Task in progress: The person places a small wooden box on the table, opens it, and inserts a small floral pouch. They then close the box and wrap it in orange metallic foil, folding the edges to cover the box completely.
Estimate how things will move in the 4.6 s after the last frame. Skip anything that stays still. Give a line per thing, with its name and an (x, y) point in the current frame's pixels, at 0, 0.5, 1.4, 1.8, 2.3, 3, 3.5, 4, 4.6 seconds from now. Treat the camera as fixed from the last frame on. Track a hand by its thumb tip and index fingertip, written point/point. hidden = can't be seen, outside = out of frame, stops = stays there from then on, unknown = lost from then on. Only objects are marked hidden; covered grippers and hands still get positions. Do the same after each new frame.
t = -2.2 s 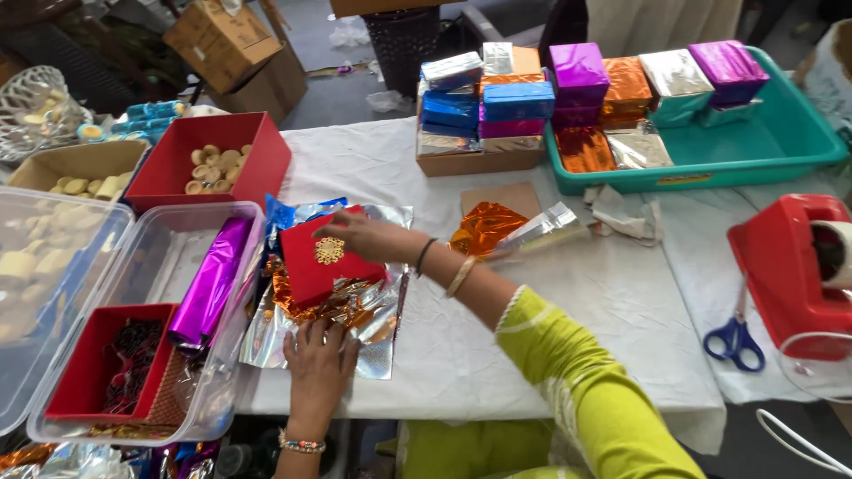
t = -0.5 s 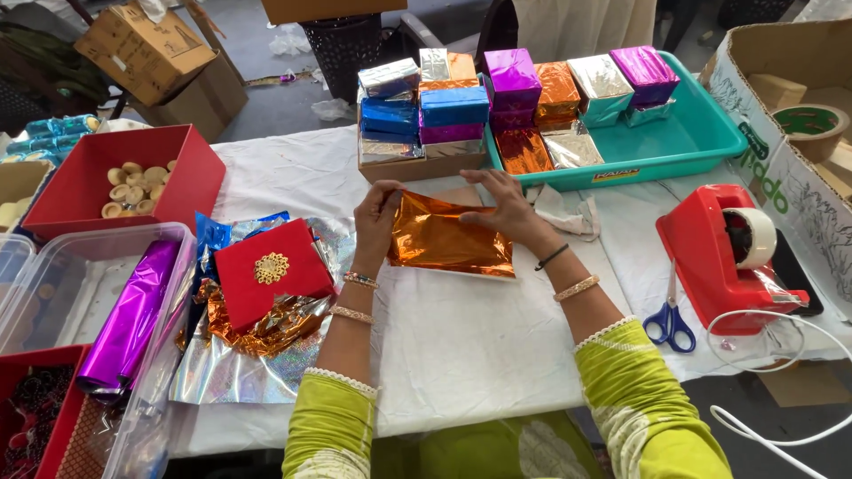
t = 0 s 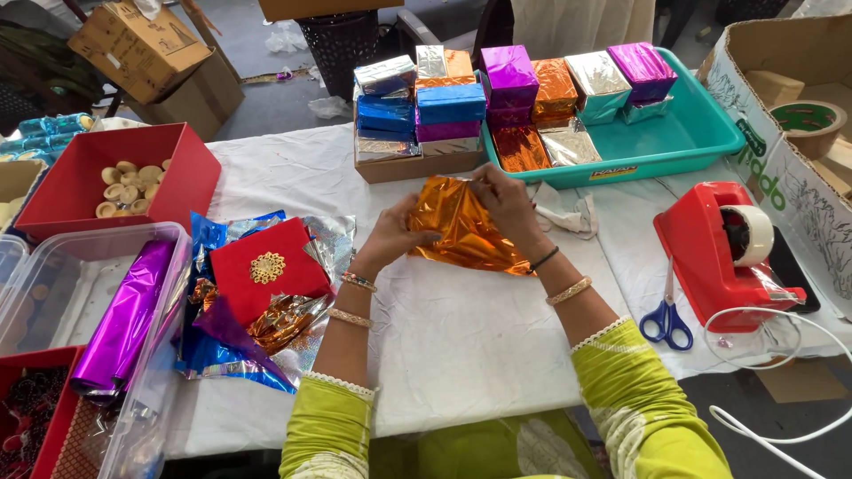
small brown wooden box: (435, 209) (435, 209) (435, 209) (452, 213) (472, 217) (467, 209) (459, 194) (425, 246) (427, 255)
orange foil sheet with silver back: (465, 226) (464, 207) (429, 203) (447, 259) (426, 262) (422, 258) (436, 271) (441, 280) (438, 285)
left hand: (438, 230)/(430, 200) (401, 200)/(399, 200) (375, 254)/(379, 251) (411, 219)/(404, 205) (420, 235)/(401, 192) (396, 230)/(398, 207) (405, 230)/(406, 215) (388, 226)/(394, 206) (398, 224)/(375, 185)
right hand: (471, 184)/(474, 183) (494, 166)/(497, 173) (480, 202)/(474, 194) (475, 233)/(468, 232) (465, 242)/(459, 181) (477, 244)/(478, 174) (496, 232)/(489, 154) (462, 270)/(443, 211) (459, 280)/(439, 217)

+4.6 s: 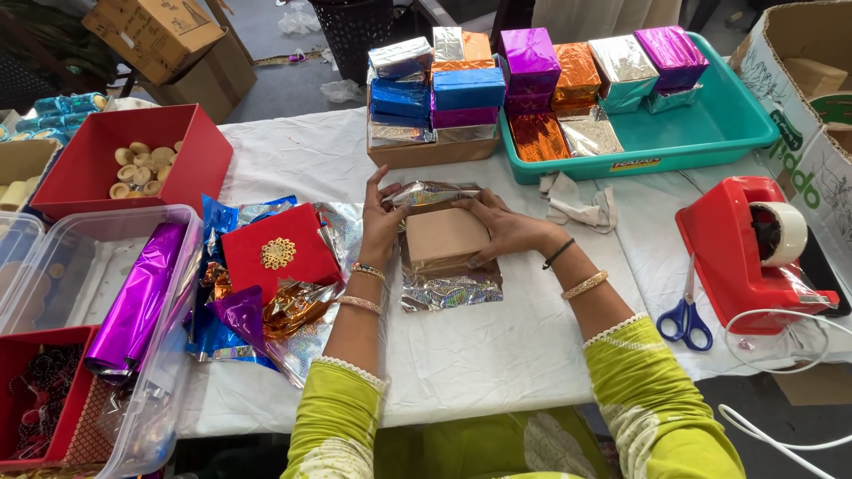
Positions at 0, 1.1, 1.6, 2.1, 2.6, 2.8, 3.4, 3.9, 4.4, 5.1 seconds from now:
orange foil sheet with silver back: (450, 271) (448, 260) (445, 260) (440, 251) (440, 248) (441, 252) (445, 237) stops
left hand: (411, 208)/(389, 168) (407, 237)/(422, 222) (397, 214)/(400, 216) (435, 243)/(443, 235) (428, 239)/(444, 234) (429, 239)/(444, 234) (430, 242)/(438, 226) (435, 246)/(434, 233) (436, 243)/(439, 224) (436, 243)/(448, 228)
right hand: (472, 266)/(453, 202) (476, 226)/(469, 220) (474, 242)/(471, 230) (444, 306)/(430, 278) (454, 274)/(458, 261) (478, 281)/(468, 262) (463, 238)/(476, 225) (471, 256)/(491, 237) (488, 237)/(500, 234) (466, 221)/(473, 201)

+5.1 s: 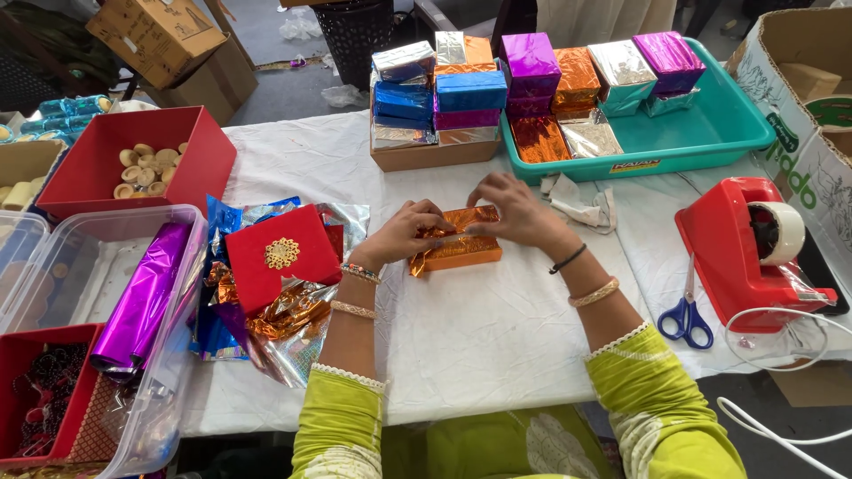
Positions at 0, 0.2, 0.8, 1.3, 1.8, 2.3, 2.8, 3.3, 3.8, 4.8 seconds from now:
red box lid with gold ornament: (281, 255) (281, 255) (281, 255) (281, 255) (281, 255) (288, 249) (287, 203) (291, 198) (308, 170) (305, 244)
small brown wooden box: (455, 237) (455, 237) (432, 248) (441, 244) (456, 233) stops
orange foil sheet with silver back: (455, 241) (452, 243) (444, 230) (448, 222) stops
orange foil sheet with silver back: hidden hidden hidden hidden hidden hidden (279, 287) (272, 278) (240, 260) (198, 204)
crumpled orange and silver foil: (286, 311) (286, 311) (286, 311) (285, 324) (273, 328) (269, 317) (269, 314) stops
left hand: (441, 246)/(452, 231) (434, 218)/(437, 215) (428, 222)/(419, 213) (312, 308)/(296, 291) (306, 335)/(304, 314) (282, 323)/(281, 312) (230, 316)/(227, 304) (278, 339)/(303, 307) (267, 319)/(256, 311) (165, 266)/(184, 277)
right hand: (471, 224)/(477, 205) (481, 204)/(490, 201) (468, 270)/(445, 211) (469, 262)/(455, 207) (322, 252)/(314, 245) (285, 243)/(281, 241) (305, 195)/(295, 191) (307, 185)/(296, 180) (324, 158)/(314, 150) (298, 247)/(283, 246)

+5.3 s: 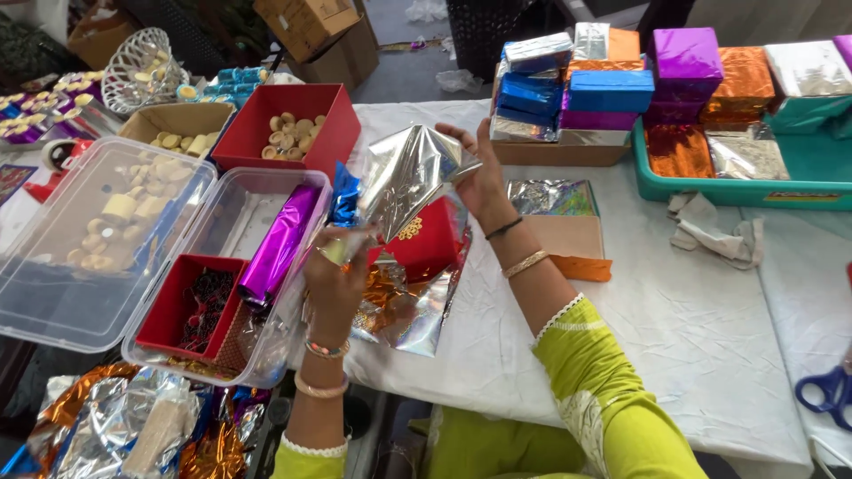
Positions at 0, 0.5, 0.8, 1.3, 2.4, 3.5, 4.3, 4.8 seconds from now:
orange foil sheet with silver back: (410, 180) (556, 259) (596, 273) (601, 273) (509, 254) stops
crumpled orange and silver foil: (383, 298) (383, 298) (383, 298) (383, 298) (358, 289) (348, 289) (351, 289) (355, 291)
left hand: (366, 246)/(361, 238) (505, 308)/(521, 287) (541, 353)/(553, 340) (547, 377)/(547, 332) (361, 314)/(364, 302) (330, 283)/(328, 269) (311, 279)/(314, 258) (330, 293)/(331, 269)
right hand: (489, 123)/(440, 132) (535, 195)/(543, 157) (561, 203)/(564, 176) (567, 198)/(569, 179) (437, 238)/(426, 231) (398, 302)/(380, 282) (389, 282)/(375, 262) (381, 304)/(371, 277)

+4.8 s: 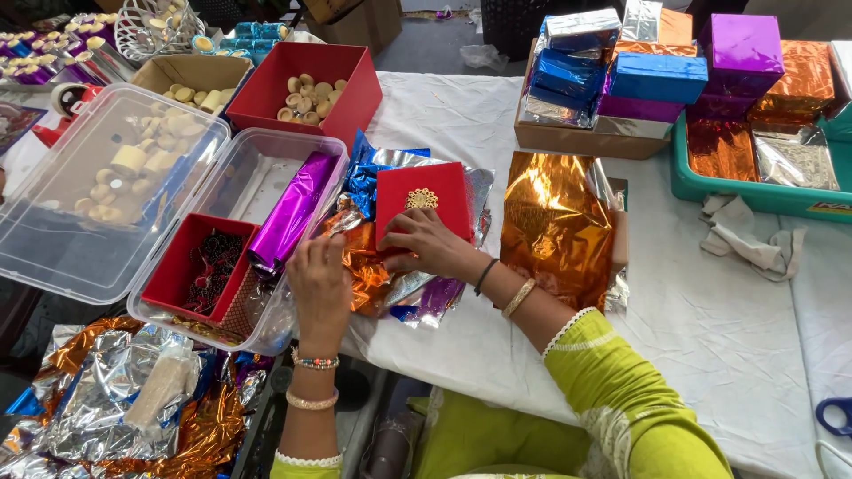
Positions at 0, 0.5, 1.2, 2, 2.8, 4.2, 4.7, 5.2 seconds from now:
red box lid with gold ornament: (423, 204) (423, 204) (418, 197) (414, 209) (454, 154) (447, 199) stops
orange foil sheet with silver back: hidden hidden (377, 245) (380, 271) (400, 244) (464, 231) (538, 221) (555, 222)
crumpled orange and silver foil: (365, 266) (376, 270) (384, 271) stops
left hand: (338, 264)/(341, 240) (341, 255)/(342, 241) (333, 262)/(329, 248) (360, 267)/(368, 249) (354, 260)/(360, 254) (458, 263)/(482, 234) (531, 287)/(552, 258) (550, 301)/(571, 278)
right hand: (390, 279)/(381, 251) (386, 251)/(387, 240) (409, 224)/(413, 223) (427, 213)/(409, 198) (468, 147)/(460, 135) (480, 128)/(437, 143) (550, 259)/(535, 177) (596, 195)/(594, 170)

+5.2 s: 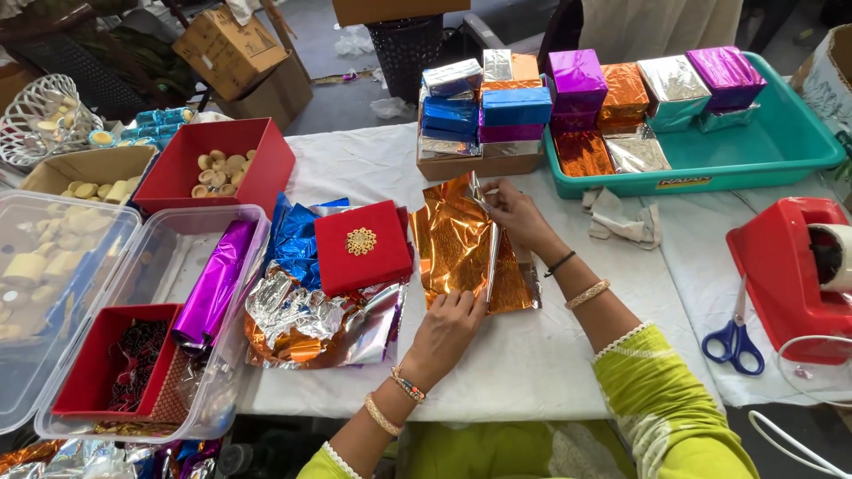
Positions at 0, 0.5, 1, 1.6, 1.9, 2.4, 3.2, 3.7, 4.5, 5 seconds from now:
orange foil sheet with silver back: (511, 279) (511, 279) (498, 279) (488, 279) (489, 263) (491, 257) (495, 252) (501, 206) (520, 198) (538, 306)
orange foil sheet with silver back: (458, 243) (468, 251) (476, 257) (516, 241) (545, 251) (566, 260) (565, 282) (545, 270) (549, 267) (553, 274)
left hand: (467, 314)/(479, 289) (482, 323)/(507, 299) (433, 289)/(438, 276) (453, 257)/(443, 236) (459, 257)/(444, 219) (460, 258)/(455, 220) (459, 251)/(442, 214) (421, 217)/(433, 160) (437, 252)/(415, 189) (485, 391)/(524, 393)
right hand: (489, 213)/(482, 193) (483, 212)/(489, 180) (495, 201)/(498, 180) (534, 181)/(533, 162) (555, 189)/(548, 170) (573, 220)/(563, 192) (518, 236)/(523, 207) (503, 226)/(502, 206) (519, 215)/(517, 209) (510, 247)/(496, 226)

